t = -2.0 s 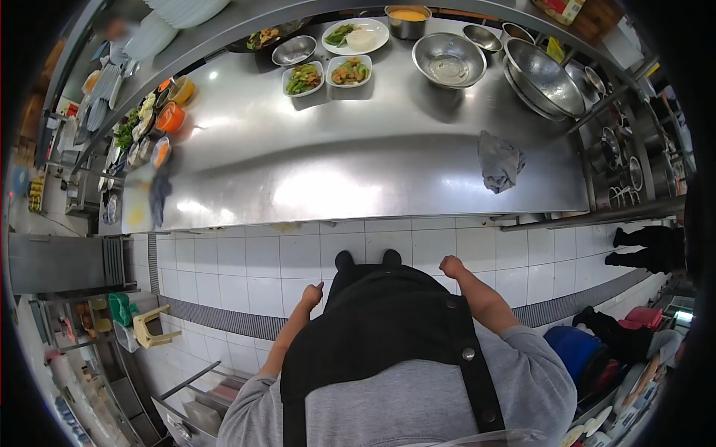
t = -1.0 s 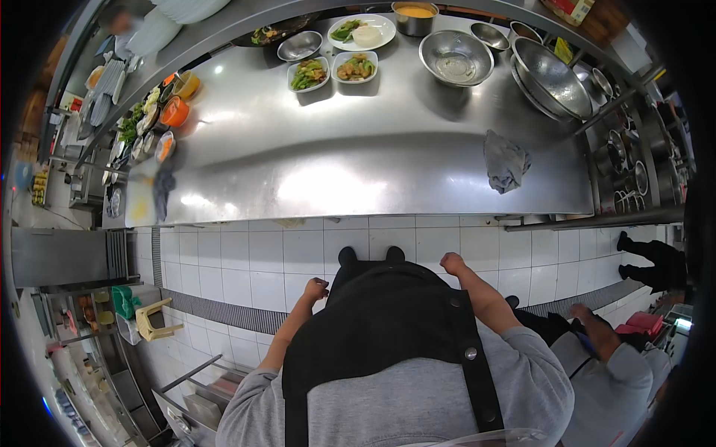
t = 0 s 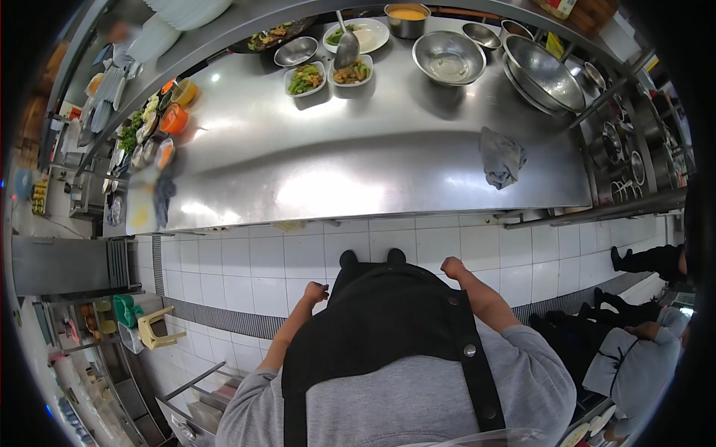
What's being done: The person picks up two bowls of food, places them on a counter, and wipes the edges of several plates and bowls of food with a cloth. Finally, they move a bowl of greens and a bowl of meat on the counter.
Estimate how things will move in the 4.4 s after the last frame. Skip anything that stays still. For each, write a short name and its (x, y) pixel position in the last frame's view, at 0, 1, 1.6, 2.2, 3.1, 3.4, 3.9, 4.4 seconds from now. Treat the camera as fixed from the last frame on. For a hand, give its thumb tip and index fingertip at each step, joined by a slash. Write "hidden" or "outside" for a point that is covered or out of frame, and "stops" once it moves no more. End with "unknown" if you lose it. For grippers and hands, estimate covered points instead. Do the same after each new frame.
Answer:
left hand: (330, 288)/(328, 290) (330, 293)/(328, 300) (333, 293)/(330, 300) (333, 292)/(329, 299) (333, 293)/(329, 298) (332, 294)/(328, 301) (333, 297)/(326, 301) (320, 262)/(309, 265)
right hand: (440, 269)/(444, 269) (438, 267)/(441, 266) (439, 267)/(442, 266) (438, 266)/(441, 265) (440, 267)/(444, 266) (437, 268)/(440, 267) (438, 267)/(441, 266) (448, 282)/(449, 283)

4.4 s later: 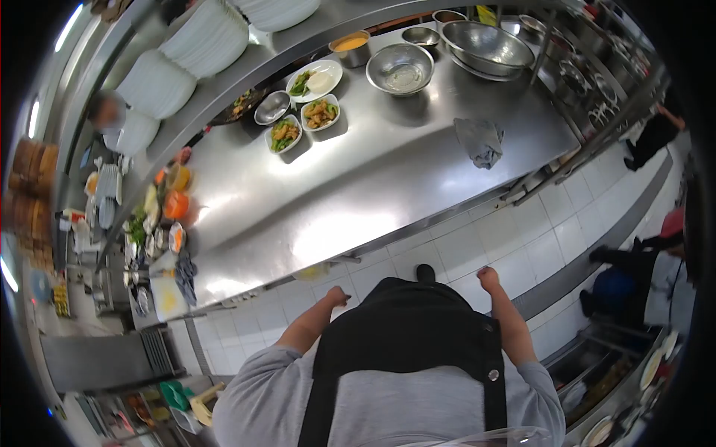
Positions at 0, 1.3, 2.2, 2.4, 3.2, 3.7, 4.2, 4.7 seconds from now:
left hand: (352, 297)/(342, 303) (439, 327)/(440, 321) (511, 412)/(512, 406) (525, 393)/(529, 390) (543, 410)/(544, 407) (532, 393)/(531, 391) (484, 408)/(482, 404) (461, 403)/(457, 395)
right hand: (477, 274)/(479, 275) (469, 419)/(471, 417) outside outside outside outside outside outside

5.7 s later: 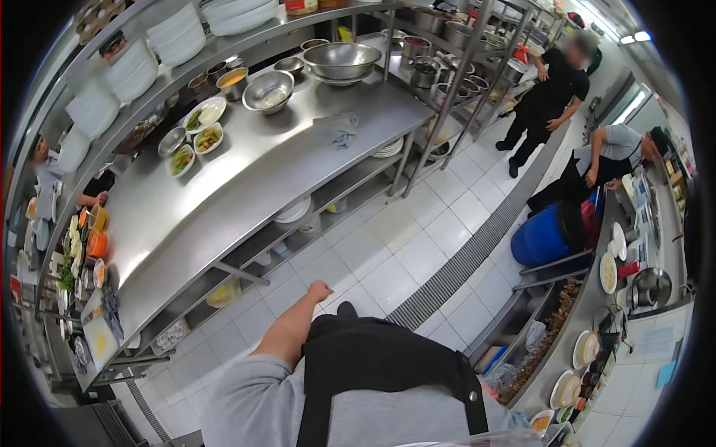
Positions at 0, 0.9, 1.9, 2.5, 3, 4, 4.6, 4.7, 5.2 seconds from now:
left hand: (334, 292)/(328, 294) (284, 312)/(280, 314) (282, 182)/(279, 189) (286, 171)/(283, 175) (289, 168)/(282, 172) (288, 171)/(281, 175) stops
right hand: (440, 363)/(443, 364) (403, 273)/(401, 274) (376, 231)/(379, 232) (363, 241)/(363, 238) (369, 258)/(368, 256) (362, 262)/(362, 263) (367, 243)/(367, 245) (372, 240)/(372, 242) (552, 231)/(576, 241)

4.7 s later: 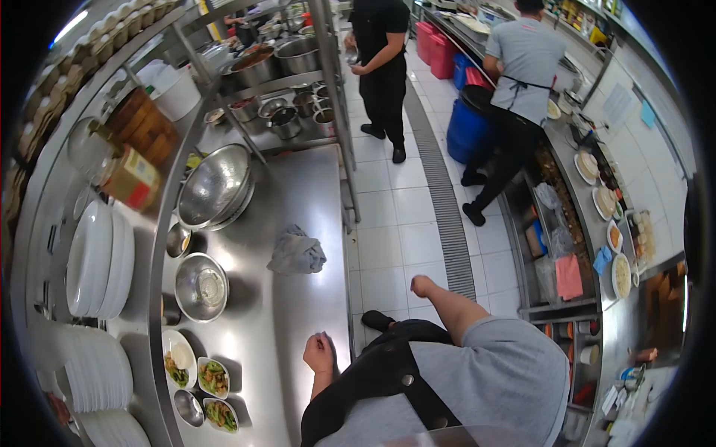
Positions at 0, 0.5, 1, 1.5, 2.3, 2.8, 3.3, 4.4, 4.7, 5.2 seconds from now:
square white bowl of green pepper stir-fry: (220, 415) (220, 415) (220, 415) (220, 415) (220, 415) (220, 415) (220, 415) (220, 415) (222, 415) (246, 424)
left hand: (323, 334)/(323, 341) (328, 337)/(326, 347) (328, 338)/(325, 344) (327, 337)/(326, 344) (327, 337)/(325, 346) (327, 336)/(324, 343) (325, 333)/(321, 343) (236, 428)/(236, 426) (236, 428)/(235, 426) (264, 435)/(261, 431)
right hand: (412, 288)/(413, 289) (543, 158)/(556, 144) (462, 300)/(464, 296) (426, 291)/(425, 294) (430, 306)/(429, 306) (418, 324)/(420, 320) (413, 318)/(416, 312) (383, 299)/(383, 306) (384, 322)/(386, 320) (227, 373)/(223, 361)

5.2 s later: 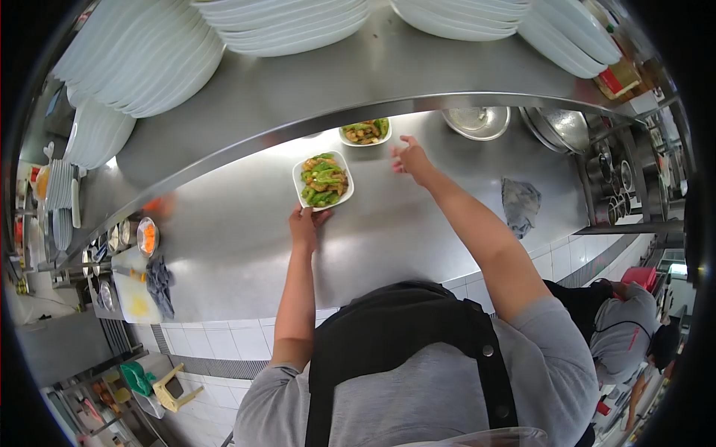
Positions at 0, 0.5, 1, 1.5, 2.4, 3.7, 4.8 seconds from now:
square white bowl of green pepper stir-fry: (323, 181) (328, 192) (401, 241) (493, 339) outside outside outside
square white bowl of meat and pepper stir-fry: (365, 131) (380, 136) (485, 248) (479, 379) outside outside outside
left hand: (311, 205)/(314, 199) (310, 212)/(316, 206) (371, 247)/(382, 236) (483, 327)/(490, 324) outside (483, 421)/(480, 420) (383, 420)/(381, 418)
right hand: (393, 149)/(400, 139) (401, 151)/(400, 146) (494, 275)/(497, 263) (471, 400)/(477, 392) outside outside outside

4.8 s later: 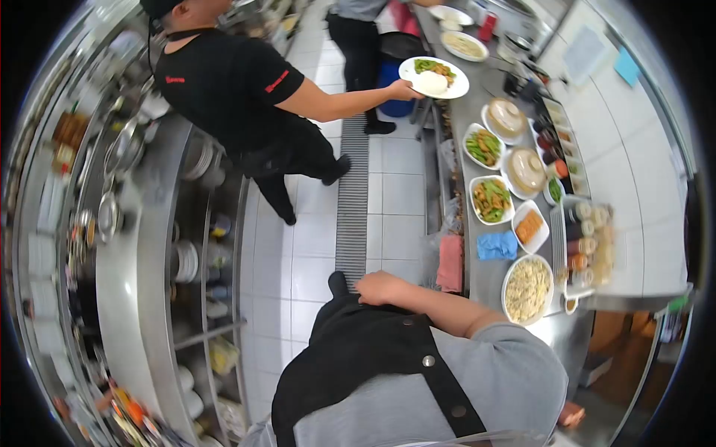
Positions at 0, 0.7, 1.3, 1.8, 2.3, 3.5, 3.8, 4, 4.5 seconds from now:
round white plate of rice and stir-fry: (434, 77) (434, 77) (434, 77) (486, 56) (466, 47) (451, 36) stops
blue cloth: (497, 246) (497, 246) (491, 254) (488, 172) (469, 83) (484, 84) (467, 59) (465, 64) (470, 87)
left hand: (313, 358)/(312, 358) (356, 171)/(357, 171) (464, 95)/(463, 99) (458, 91)/(456, 90) (444, 75)/(446, 79) (427, 48)/(431, 57) (434, 48)/(435, 57) stops
right hand: (361, 302)/(365, 291) (466, 240)/(479, 237) (489, 259)/(492, 258) (513, 166)/(502, 170) (494, 75)/(485, 77) (489, 67)/(494, 68) (470, 54)/(469, 52) (469, 60)/(467, 59) (475, 77)/(475, 78)

